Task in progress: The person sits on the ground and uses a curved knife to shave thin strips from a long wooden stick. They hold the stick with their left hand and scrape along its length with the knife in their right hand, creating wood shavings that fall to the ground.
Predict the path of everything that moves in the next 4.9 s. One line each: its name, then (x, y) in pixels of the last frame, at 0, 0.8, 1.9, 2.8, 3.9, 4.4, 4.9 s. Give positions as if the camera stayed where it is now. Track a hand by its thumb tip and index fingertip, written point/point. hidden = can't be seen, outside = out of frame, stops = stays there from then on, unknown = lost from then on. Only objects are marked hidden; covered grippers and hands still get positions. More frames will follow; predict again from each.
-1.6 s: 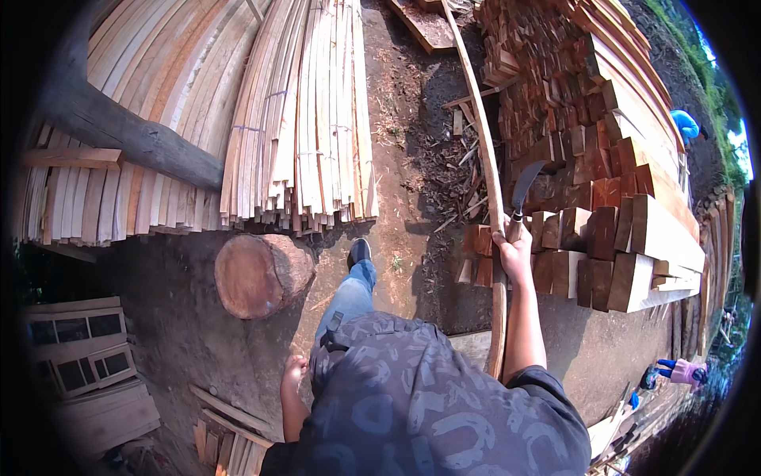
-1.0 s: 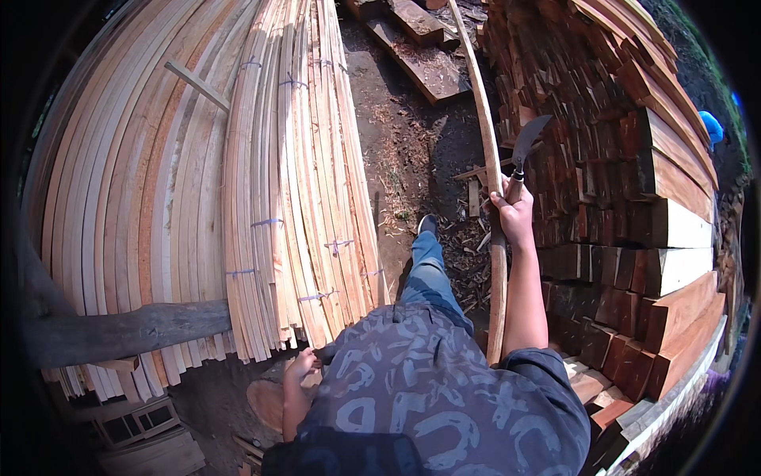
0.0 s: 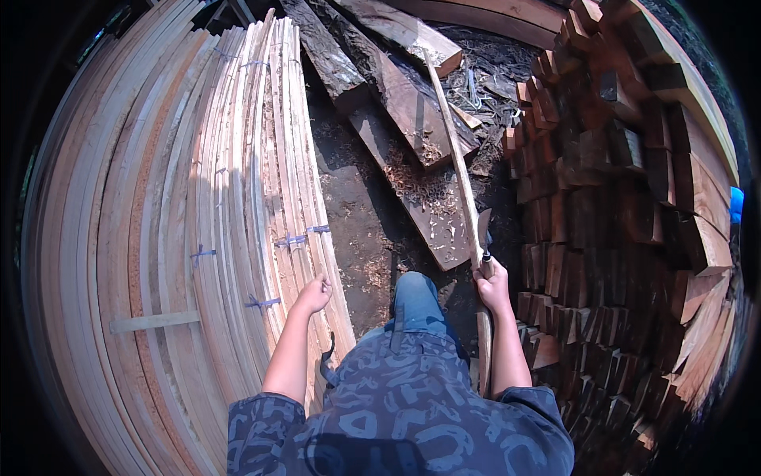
long wooden stick: (473, 226) (435, 147) (452, 155) (494, 201) (437, 215) (405, 215) (386, 221)
curved knife with wooden handle: (485, 244) (415, 214) (289, 247) (408, 332) (432, 180) (412, 187) (392, 201)
left hand: (329, 290)/(326, 284) (415, 139)/(436, 135) (444, 152)/(455, 151) (488, 188)/(499, 189) (454, 151)/(459, 157) (441, 150)/(451, 159) (434, 152)/(448, 164)
right hand: (476, 271)/(478, 270) (428, 237)/(433, 222) (276, 234)/(279, 243) (402, 326)/(394, 322) (424, 165)/(417, 169) (402, 176)/(391, 176) (381, 189)/(369, 186)

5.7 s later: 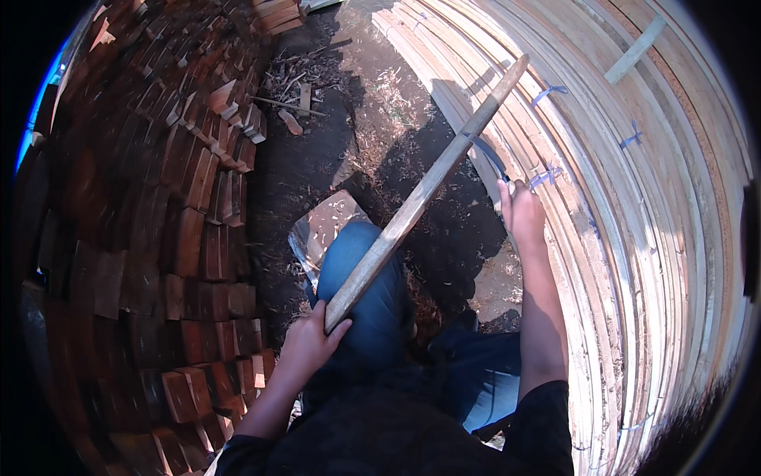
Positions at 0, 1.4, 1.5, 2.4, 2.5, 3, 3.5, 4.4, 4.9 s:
long wooden stick: (416, 200) (217, 315) (222, 309) (239, 313) (256, 331) (245, 364) (216, 361) (301, 303) (309, 319)
curved knife with wooden handle: (496, 164) (531, 323) (528, 335) (502, 304) (490, 291) (485, 287) (531, 320) (554, 278) (470, 199)
left hand: (349, 322)/(323, 306) (295, 287)/(282, 272) (299, 284)/(287, 269) (321, 271)/(311, 258) (317, 275)/(315, 269) (300, 307)/(286, 274) (252, 343)/(244, 329) (298, 312)/(295, 303) (305, 333)/(303, 324)
right hand: (501, 181)/(512, 193) (518, 352)/(518, 347) (512, 366)/(513, 360) (494, 335)/(496, 334) (485, 324)/(486, 325) (484, 320)/(481, 321) (526, 348)/(518, 347) (550, 307)/(545, 312) (478, 233)/(475, 239)

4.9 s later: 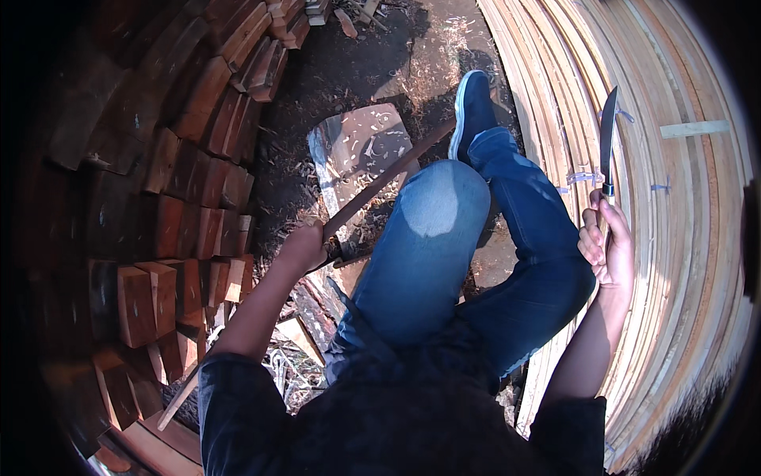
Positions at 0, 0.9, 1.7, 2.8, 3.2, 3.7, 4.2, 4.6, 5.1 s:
long wooden stick: (327, 228) (319, 251) (356, 218) (352, 199) (365, 214) (359, 215) (361, 211) (370, 188) (322, 254)
curved knife with wooden handle: (606, 164) (493, 42) (476, 27) (481, 4) (455, 11) (477, 14) (503, 25) (528, 37) (552, 172)
left hand: (317, 245)/(316, 233) (312, 256)/(298, 253) (313, 272)/(306, 294) (296, 264)/(288, 282) (309, 282)/(304, 299) (298, 275)/(295, 290) (299, 283)/(298, 296) (308, 264)/(307, 278) (322, 256)/(307, 278)
right hand: (604, 196)/(593, 199) (502, 64)/(507, 74) (482, 43)/(484, 55) (474, 8)/(484, 18) (453, 23)/(464, 31) (471, 20)/(479, 28) (469, 11)/(480, 19) (530, 56)/(530, 56) (548, 187)/(545, 190)

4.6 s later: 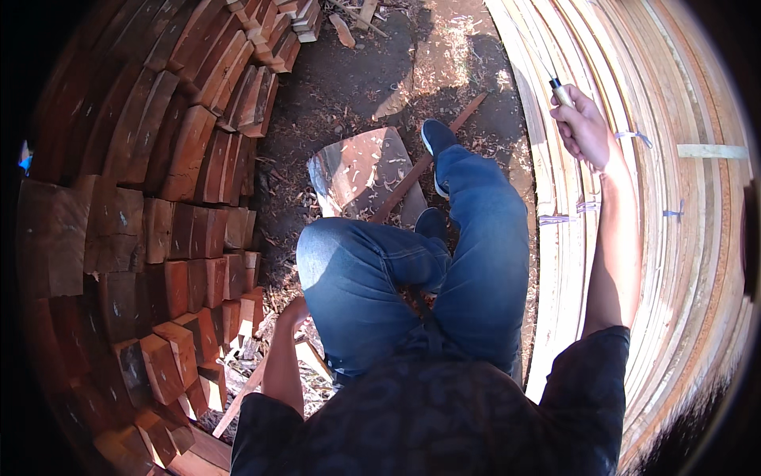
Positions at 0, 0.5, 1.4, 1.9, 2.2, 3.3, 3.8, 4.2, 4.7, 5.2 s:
long wooden stick: (377, 218) (330, 282) (319, 293) (319, 281) (317, 288) (353, 138) (443, 224) (480, 293) (568, 253) (614, 241)
curved knife with wooden handle: (554, 81) (563, 229) (536, 126) (551, 192) (534, 191) (584, 185) (646, 248) (624, 286) (661, 274) (673, 350)
left hand: (316, 295)/(316, 308) (330, 285)/(316, 304) (309, 311)/(296, 327) (311, 301)/(297, 316) (313, 308)/(299, 311) (313, 242)/(306, 244) (335, 330)/(324, 330) (369, 364)/(358, 355) (473, 335)/(457, 327) (533, 295)/(526, 293)
right hand: (553, 107)/(554, 106) (556, 245)/(553, 246) (534, 146)/(533, 147) (553, 230)/(543, 215) (537, 228)/(535, 215) (584, 219)/(585, 208) (637, 295)/(645, 277) (613, 318)/(617, 312) (653, 301)/(658, 295) (659, 372)/(661, 365)

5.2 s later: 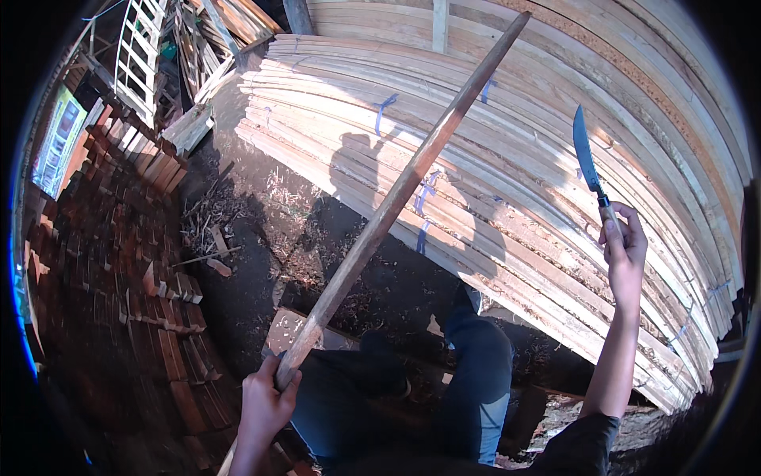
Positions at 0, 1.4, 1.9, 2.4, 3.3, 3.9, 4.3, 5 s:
long wooden stick: (363, 250) (400, 370) (376, 396) (374, 395) (377, 385) (380, 387) (386, 386) (421, 380)
curved knife with wooden handle: (593, 178) (535, 390) (494, 393) (475, 398) (464, 382) (411, 397) (443, 390) (564, 382)
left hand: (297, 373)/(283, 378) (220, 362)/(220, 355) (235, 382)/(230, 342) (333, 398)/(331, 391) (342, 394)/(332, 382) (342, 394)/(333, 385) (345, 394)/(335, 385) (334, 394)/(327, 382)
right hand: (608, 219)/(607, 206) (531, 422)/(542, 407) (489, 417)/(498, 404) (471, 422)/(485, 406) (466, 415)/(474, 401) (423, 429)/(432, 411) (438, 425)/(453, 408) (550, 406)/(561, 397)

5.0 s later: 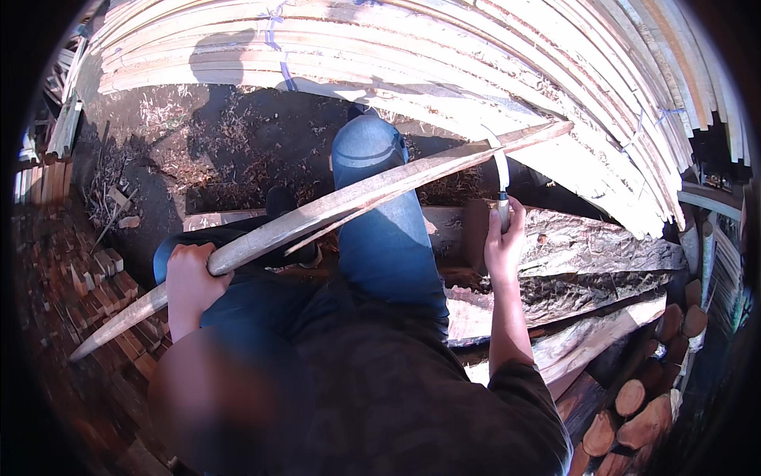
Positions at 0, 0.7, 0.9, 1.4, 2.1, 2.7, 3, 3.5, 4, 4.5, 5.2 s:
long wooden stick: (315, 214) (350, 197) (350, 195) (350, 194) (354, 201) (360, 211) (332, 211) (267, 249) (257, 256) (289, 246) (299, 243)
curved knife with wooden handle: (502, 178) (538, 173) (504, 164) (495, 153) (557, 158) (602, 204) (595, 218) (661, 211) (418, 184) (365, 226) (428, 217)
left hand: (225, 271)/(212, 260) (216, 273)/(205, 263) (215, 272)/(204, 263) (215, 272)/(203, 264) (218, 277)/(207, 267) (212, 281)/(202, 275) (226, 271)/(214, 259) (245, 275)/(220, 267) (243, 271)/(223, 263) (264, 267)/(240, 259) (260, 270)/(238, 258)
right hand: (494, 212)/(505, 199) (530, 191)/(538, 189) (497, 192)/(510, 184) (493, 185)/(507, 177) (549, 174)/(553, 175) (594, 211)/(595, 217) (580, 230)/(582, 233) (636, 231)/(621, 199) (418, 216)/(412, 215) (370, 270)/(379, 250) (421, 253)/(423, 243)

